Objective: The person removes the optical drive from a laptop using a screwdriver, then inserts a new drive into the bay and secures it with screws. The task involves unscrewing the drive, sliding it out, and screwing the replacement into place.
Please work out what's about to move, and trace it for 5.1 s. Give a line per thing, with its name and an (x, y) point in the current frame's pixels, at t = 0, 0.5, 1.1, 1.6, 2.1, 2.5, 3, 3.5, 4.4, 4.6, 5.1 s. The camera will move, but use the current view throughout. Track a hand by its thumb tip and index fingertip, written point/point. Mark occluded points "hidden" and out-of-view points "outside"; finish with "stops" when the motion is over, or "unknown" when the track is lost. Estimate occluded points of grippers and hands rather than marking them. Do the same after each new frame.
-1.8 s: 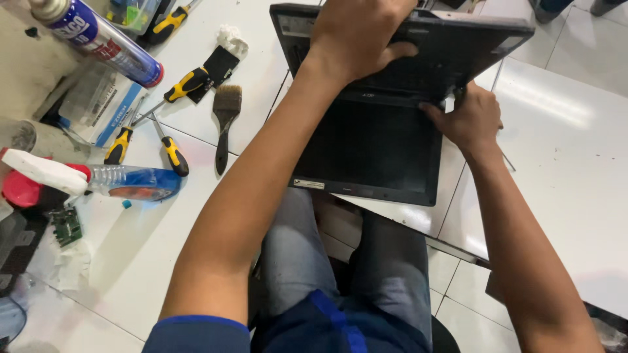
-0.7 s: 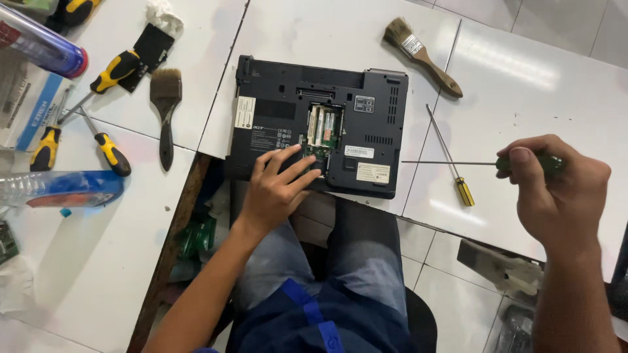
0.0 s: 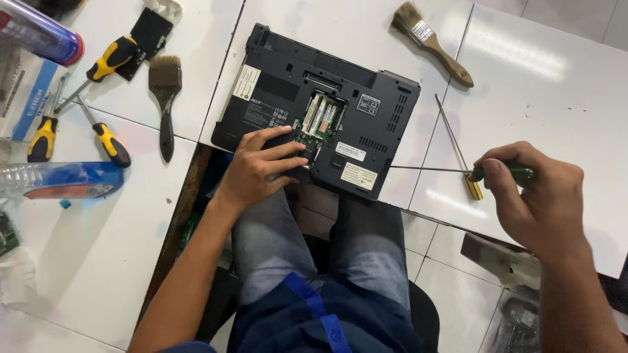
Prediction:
black laptop: (318, 114) (314, 106) (312, 97) (310, 97) (307, 89) (313, 90) (301, 98) stops
green-handled screwdriver: (477, 172) (449, 166) (473, 153) (459, 135) (416, 115) (495, 93) (451, 145) (397, 147) (440, 100) (434, 105) (440, 118)
left hand: (293, 175)/(305, 161) (302, 145)/(294, 145) (294, 104)/(284, 121) (294, 102)/(284, 118) (419, 135)/(416, 119) (372, 169)/(383, 110) (337, 169)/(347, 144) (337, 167)/(346, 145) (323, 133)/(324, 104) (355, 135)/(335, 99) (354, 124)/(339, 104)
right hand: (488, 162)/(485, 164) (451, 164)/(458, 156) (482, 144)/(489, 147) (458, 118)/(481, 132) (395, 112)/(413, 108) (499, 89)/(508, 90) (452, 139)/(464, 140) (389, 153)/(396, 134) (442, 89)/(452, 90) (436, 99)/(446, 97) (444, 114)/(452, 111)

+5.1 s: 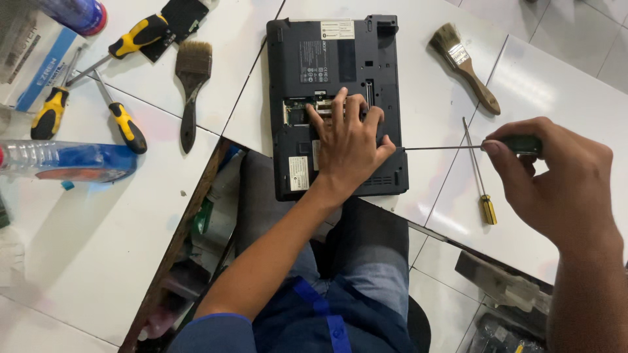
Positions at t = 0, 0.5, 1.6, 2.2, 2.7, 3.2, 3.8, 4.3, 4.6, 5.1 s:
black laptop: (336, 108) (332, 105) (328, 105) (325, 104) (325, 102) (326, 103) (327, 105) (326, 94) stops
green-handled screwdriver: (485, 146) (460, 159) (464, 138) (436, 77) (442, 58) (439, 52) (389, 57) (544, 129) (537, 109) (511, 140)
left hand: (385, 137)/(374, 116) (375, 143)/(371, 122) (374, 139)/(364, 114) (355, 137)/(357, 121) (355, 139)/(356, 122) (354, 138)/(355, 122) (356, 137)/(359, 120) (351, 72)/(343, 59) (398, 91)/(369, 33) (380, 143)/(393, 73)
right hand: (490, 143)/(499, 142) (459, 162)/(470, 156) (479, 112)/(491, 119) (438, 57)/(454, 69) (446, 36)/(465, 47) (438, 28)/(461, 41) (387, 33)/(410, 40) (551, 130)/(557, 122) (545, 113)/(550, 109) (521, 133)/(531, 133)

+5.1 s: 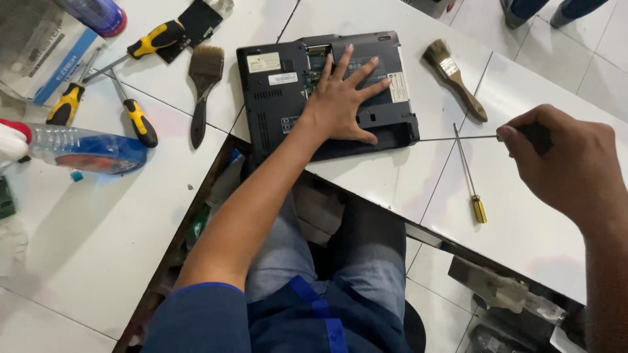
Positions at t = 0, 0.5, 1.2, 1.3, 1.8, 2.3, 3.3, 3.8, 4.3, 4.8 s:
black laptop: (328, 96) (329, 91) (333, 91) (331, 92) (331, 90) (331, 91) (330, 89) (328, 75) (324, 67) (326, 55)
green-handled screwdriver: (496, 136) (466, 140) (439, 131) (444, 129) (464, 117) (453, 130) (500, 119) (499, 127) (390, 107) (442, 115)
left hand: (377, 142)/(390, 78) (374, 146)/(395, 91) (404, 119)/(391, 86) (404, 119)/(392, 86) (404, 119)/(393, 85) (405, 119)/(395, 84) (416, 108)/(410, 70) (377, 142)/(384, 75) (346, 149)/(359, 80) (320, 143)/(347, 76)
right hand: (505, 130)/(514, 130) (468, 137)/(486, 136) (438, 115)/(472, 122) (443, 108)/(470, 113) (465, 105)/(480, 107) (453, 117)/(474, 125) (509, 113)/(513, 115) (503, 115)/(506, 125) (370, 146)/(378, 82) (345, 147)/(345, 68)

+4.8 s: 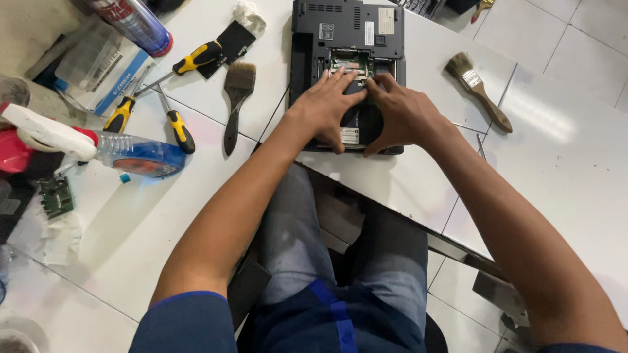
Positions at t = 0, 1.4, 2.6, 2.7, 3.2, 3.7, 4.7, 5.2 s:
green-handled screwdriver: (461, 127) (449, 131) (449, 151) (447, 155) (434, 154) (425, 151) (418, 157) (426, 156)
left hand: (341, 154)/(368, 90) (338, 148)/(341, 108) (326, 147)/(341, 121) (322, 147)/(338, 120) (328, 149)/(338, 128) (366, 107)/(371, 84) (366, 93)/(374, 77) (366, 92)/(369, 68)
right hand: (365, 157)/(367, 83) (371, 151)/(375, 103) (378, 151)/(374, 122) (382, 153)/(376, 127) (375, 147)/(380, 152) (370, 148)/(380, 157) (366, 166)/(378, 177) (371, 153)/(377, 161)

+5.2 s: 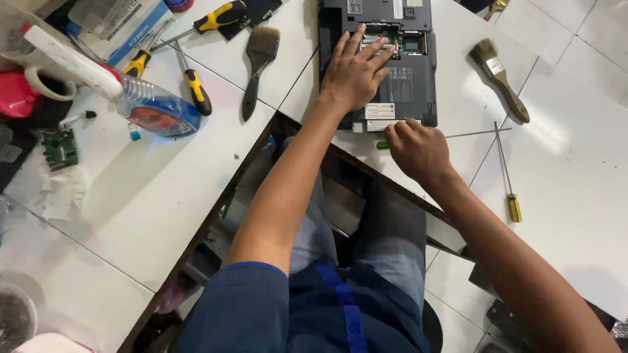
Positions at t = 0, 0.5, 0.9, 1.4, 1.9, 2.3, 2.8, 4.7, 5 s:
green-handled screwdriver: (446, 136) (442, 161) (455, 175) (444, 180) (483, 167) (548, 134) (531, 146) (546, 255) (490, 245)
silver optical drive: (385, 126) (387, 139) (391, 146) (388, 146) (436, 135) (495, 91) (434, 106) (414, 102) (415, 106)
left hand: (389, 69)/(394, 45) (386, 65)/(389, 42) (387, 66)/(390, 42) (386, 66)/(391, 44) (388, 69)/(392, 47) (446, 82)/(452, 65) (422, 68)/(446, 88) (398, 67)/(412, 87) (399, 68)/(411, 89)
right hand: (390, 131)/(396, 139) (390, 156)/(395, 168) (397, 172)/(394, 170) (384, 170)/(384, 156) (464, 146)/(469, 150) (536, 90)/(526, 113) (578, 112)/(508, 110) (569, 306)/(569, 272) (511, 272)/(488, 260)

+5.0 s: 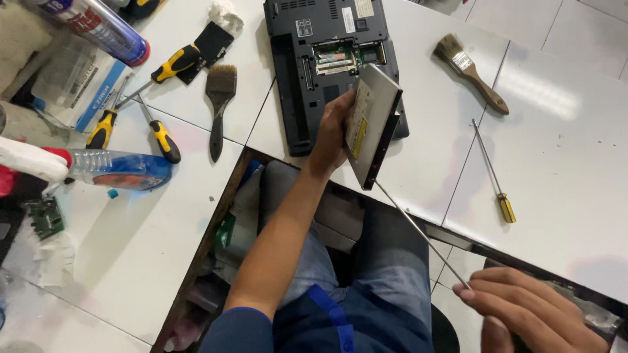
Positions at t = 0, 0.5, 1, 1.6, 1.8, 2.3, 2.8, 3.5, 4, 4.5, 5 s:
green-handled screwdriver: (457, 277) (421, 203) (433, 207) (424, 203) (431, 221) (404, 185) (391, 177) (390, 168) (416, 189) (400, 163) (395, 196)
silver optical drive: (374, 126) (382, 69) (360, 71) (360, 73) (361, 73) (369, 79) (366, 78) stops
left hand: (351, 91)/(368, 109) (361, 28)/(375, 62) (347, 38)/(365, 65) (347, 40)/(363, 68) (348, 39)/(361, 71) (352, 42)/(365, 71) (348, 41)/(364, 69) stops
right hand: (478, 309)/(458, 292) (414, 204)/(410, 201) (427, 200)/(418, 202) (423, 204)/(414, 204) (435, 226)/(424, 223) (397, 180)/(394, 182) (383, 170)/(381, 170) (382, 160)/(382, 159) (408, 185)/(401, 181) (391, 157)/(388, 157) (387, 195)/(385, 192)

